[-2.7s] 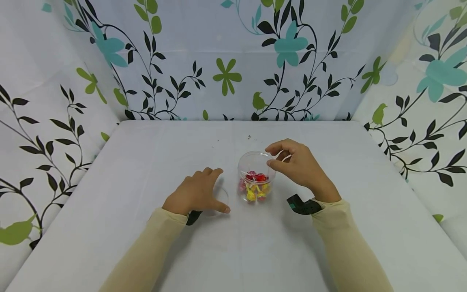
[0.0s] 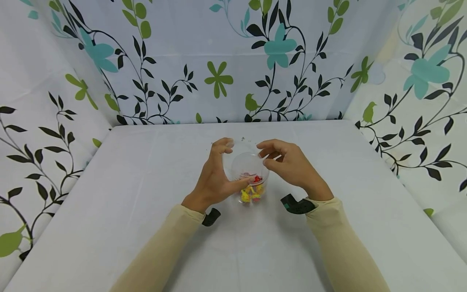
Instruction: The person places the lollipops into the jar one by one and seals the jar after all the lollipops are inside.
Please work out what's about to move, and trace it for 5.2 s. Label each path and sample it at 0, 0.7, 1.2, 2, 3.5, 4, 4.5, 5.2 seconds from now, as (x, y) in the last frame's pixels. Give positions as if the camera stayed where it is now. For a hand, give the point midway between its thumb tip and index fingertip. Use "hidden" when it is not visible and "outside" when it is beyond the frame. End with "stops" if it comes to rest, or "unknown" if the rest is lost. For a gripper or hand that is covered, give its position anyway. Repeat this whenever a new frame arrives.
clear round plastic jar lid: (240, 160) (249, 165) stops
right hand: (257, 154) (261, 155) (249, 168) (248, 173) stops

